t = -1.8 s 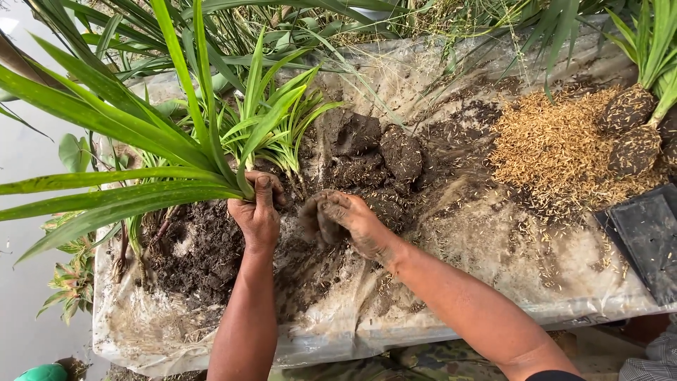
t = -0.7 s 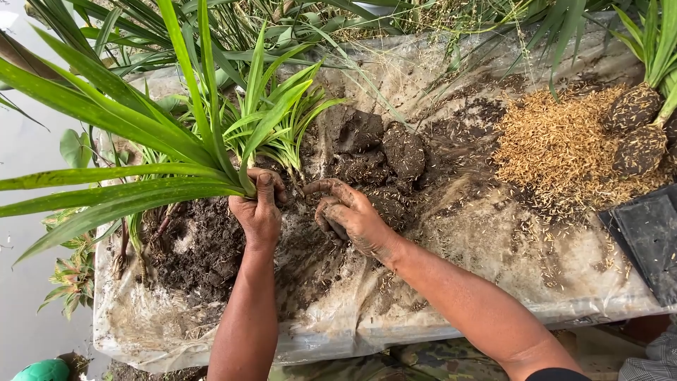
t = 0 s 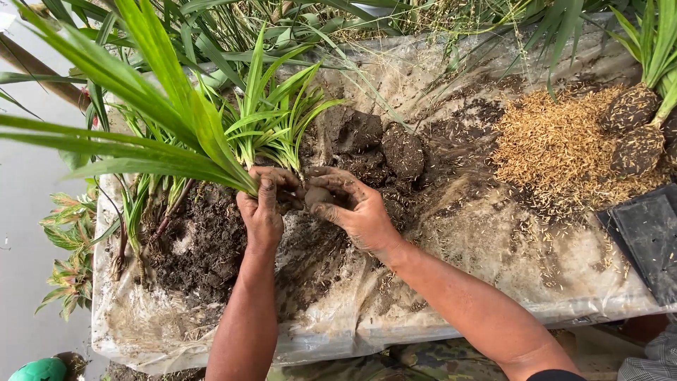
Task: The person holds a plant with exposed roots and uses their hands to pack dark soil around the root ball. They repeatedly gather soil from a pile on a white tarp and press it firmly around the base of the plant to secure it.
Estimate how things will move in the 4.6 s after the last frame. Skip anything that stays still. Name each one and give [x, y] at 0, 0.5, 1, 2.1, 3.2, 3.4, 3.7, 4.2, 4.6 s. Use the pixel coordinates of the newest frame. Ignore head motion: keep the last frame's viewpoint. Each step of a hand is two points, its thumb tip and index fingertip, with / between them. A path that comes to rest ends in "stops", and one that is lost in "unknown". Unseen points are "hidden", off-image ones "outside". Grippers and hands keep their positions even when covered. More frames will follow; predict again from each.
large green long-leaved plant: [190, 143] [220, 140] [220, 140] [249, 127] [221, 145] [214, 150] [221, 141] [237, 131] [241, 136]
small dark soil ball: [317, 198] [311, 193] [311, 193] [311, 190] [305, 185] [302, 187] [297, 201] [312, 207] [315, 208]
left hand: [264, 175]/[281, 182] [293, 194]/[318, 162] [289, 193]/[313, 163] [277, 188]/[311, 154] [312, 199]/[310, 156] [312, 206]/[314, 161] [314, 217]/[300, 193] [312, 200]/[307, 184] [318, 208]/[319, 163]
right hand: [316, 214]/[321, 182] [313, 205]/[317, 179] [315, 198]/[316, 177] [308, 225]/[314, 171] [313, 214]/[312, 180] [316, 219]/[315, 186] [308, 226]/[302, 201] [315, 229]/[312, 201] [310, 228]/[307, 196]

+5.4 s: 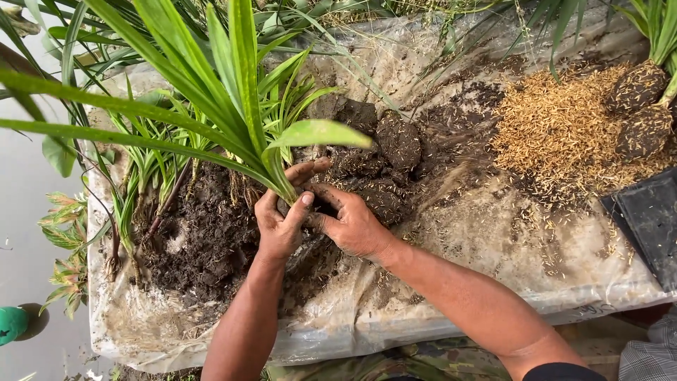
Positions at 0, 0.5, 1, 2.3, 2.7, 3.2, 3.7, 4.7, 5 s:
large green long-leaved plant: [233, 132] [192, 142] [211, 140] [208, 159] [205, 152] [205, 143] [181, 143] [206, 227] [205, 230]
dark soil lump: [382, 199] [382, 199] [382, 199] [382, 199] [382, 199] [382, 199] [382, 199] [389, 164] [431, 191]
left hand: [316, 192]/[315, 163] [273, 182]/[277, 163] [292, 182]/[294, 165] [303, 195]/[297, 203] [296, 198]/[289, 167] [296, 173]/[283, 180] [264, 171]/[259, 179] [263, 244]/[246, 245] [266, 237]/[255, 241]
right hand: [301, 213]/[293, 193] [304, 226]/[301, 200] [302, 221]/[296, 195] [302, 224]/[297, 206] [301, 212]/[302, 185] [298, 242]/[298, 199] [387, 232]/[383, 192] [409, 186]/[406, 163] [448, 207]/[442, 191]

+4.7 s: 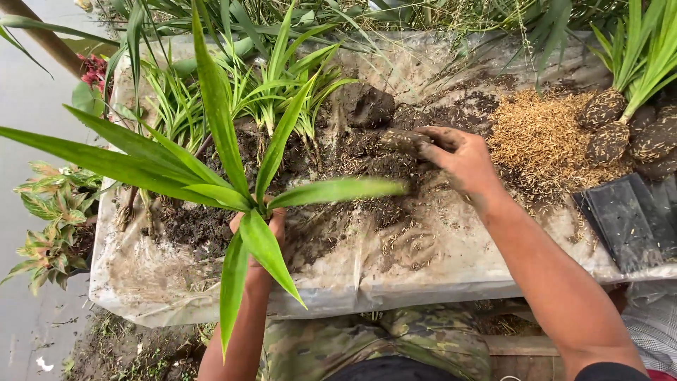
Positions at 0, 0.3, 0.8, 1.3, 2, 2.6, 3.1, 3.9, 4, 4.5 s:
large green long-leaved plant: [227, 185] [225, 188] [224, 192] [223, 196] [226, 194] [232, 191] [230, 190] [216, 199] stops
dark soil lump: [402, 143] [434, 173] [386, 173] hidden hidden [390, 133] [370, 151] hidden hidden hidden
right hand: [422, 155]/[420, 138] [451, 180]/[445, 169] [385, 184]/[380, 156] [353, 194]/[348, 195] [371, 155]/[371, 150] [389, 135]/[388, 128] [362, 139]/[361, 150] [340, 170]/[330, 165] [346, 169]/[335, 168] [349, 169]/[343, 183]

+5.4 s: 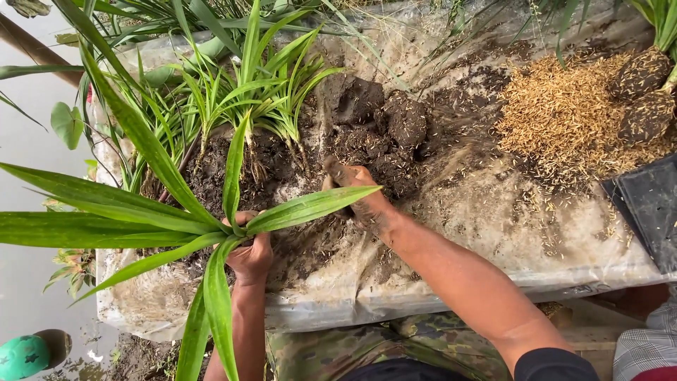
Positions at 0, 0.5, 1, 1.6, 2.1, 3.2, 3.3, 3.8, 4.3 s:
dark soil lump: [338, 185] [335, 183] [332, 181] [330, 181] [324, 180] hidden hidden hidden hidden
left hand: [270, 213]/[259, 221] [228, 233]/[235, 227] [264, 216]/[255, 222] [265, 218]/[257, 223] [268, 213]/[260, 221] [263, 214]/[254, 223] stops
right hand: [329, 165]/[324, 187] [323, 179]/[312, 170] [319, 186]/[315, 176] [334, 178]/[321, 178] [320, 173]/[306, 166] [311, 201]/[304, 188] [316, 192]/[312, 184] [323, 195]/[313, 197] [314, 195]/[302, 187]

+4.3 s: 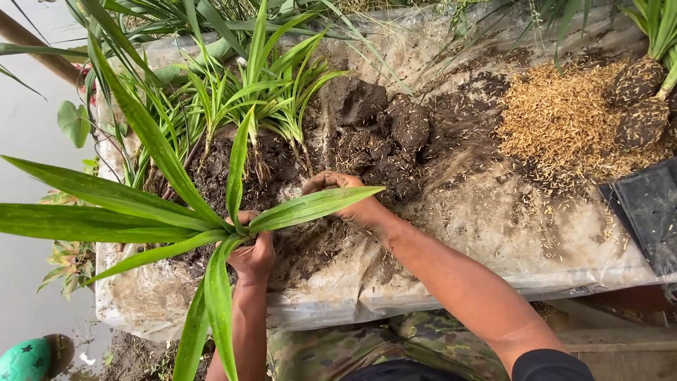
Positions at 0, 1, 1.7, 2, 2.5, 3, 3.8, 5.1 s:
large green long-leaved plant: [203, 212] [205, 211] [204, 207] [167, 187] [191, 141] [209, 142] [211, 141] [236, 129]
dark soil lump: hidden hidden hidden [326, 186] [304, 186] [288, 203] [282, 203] [290, 198]
left hand: [267, 211]/[258, 220] [267, 210]/[259, 220] [267, 214]/[262, 217] [256, 202]/[255, 208] [247, 185]/[271, 183] [280, 198]/[281, 181] [294, 196]/[278, 184] [293, 189]/[280, 165]
right hand: [321, 194]/[308, 186] [328, 194]/[314, 171] [307, 180]/[304, 179] [307, 199]/[309, 179] [306, 215]/[308, 171] [290, 217]/[289, 185] [295, 222]/[292, 187] [292, 215]/[293, 181]

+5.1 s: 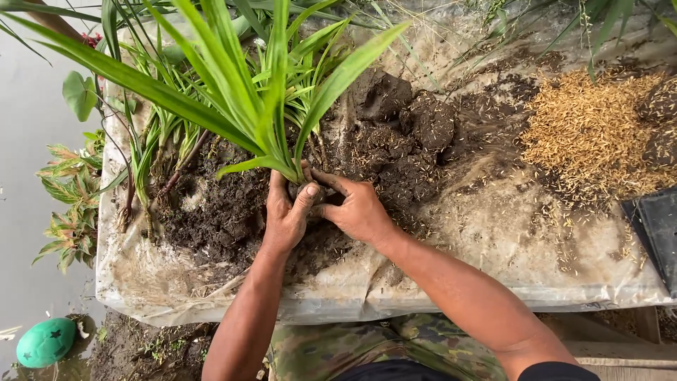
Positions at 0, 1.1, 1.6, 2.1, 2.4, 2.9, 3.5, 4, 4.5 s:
large green long-leaved plant: [256, 119] [222, 126] [222, 134] [205, 139] [219, 135] [223, 132] [226, 131] [225, 133] [230, 136]
left hand: [311, 185]/[298, 159] [257, 182]/[291, 154] [281, 178]/[298, 172] [263, 187]/[289, 175] [268, 185]/[282, 167] [271, 186]/[284, 168] stops
right hand: [308, 211]/[311, 176] [302, 214]/[308, 172] [304, 210]/[312, 177] [379, 175]/[370, 154] [390, 143]/[395, 127] [401, 150]/[399, 136] [393, 149]/[392, 124] [365, 204]/[342, 184] [339, 200]/[337, 184]

